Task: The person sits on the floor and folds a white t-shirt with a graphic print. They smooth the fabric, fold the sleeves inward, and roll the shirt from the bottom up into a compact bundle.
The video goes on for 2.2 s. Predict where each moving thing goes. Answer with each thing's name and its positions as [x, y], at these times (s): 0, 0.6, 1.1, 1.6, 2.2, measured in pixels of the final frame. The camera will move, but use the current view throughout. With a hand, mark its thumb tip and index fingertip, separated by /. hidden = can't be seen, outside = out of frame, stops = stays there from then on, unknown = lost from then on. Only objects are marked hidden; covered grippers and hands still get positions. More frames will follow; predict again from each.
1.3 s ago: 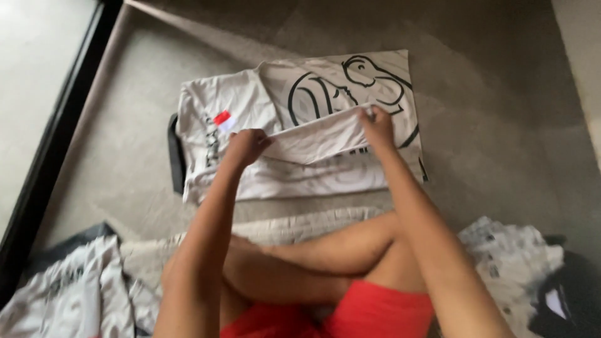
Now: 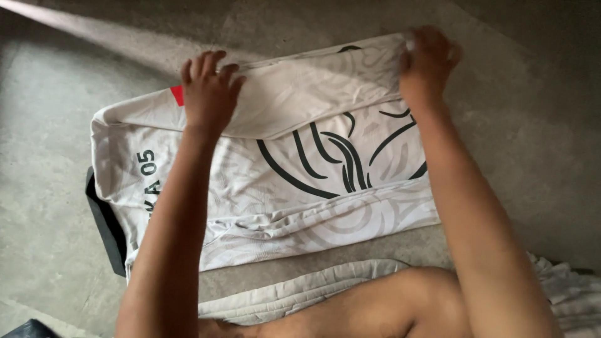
left hand: [243, 77]/[236, 69] [237, 77]/[232, 66] [223, 90]/[208, 72] [202, 106]/[193, 88] [179, 122]/[177, 114]
right hand: [406, 55]/[408, 34] [385, 49]/[380, 35] [384, 50]/[376, 37] [394, 51]/[390, 42] [420, 62]/[418, 53]

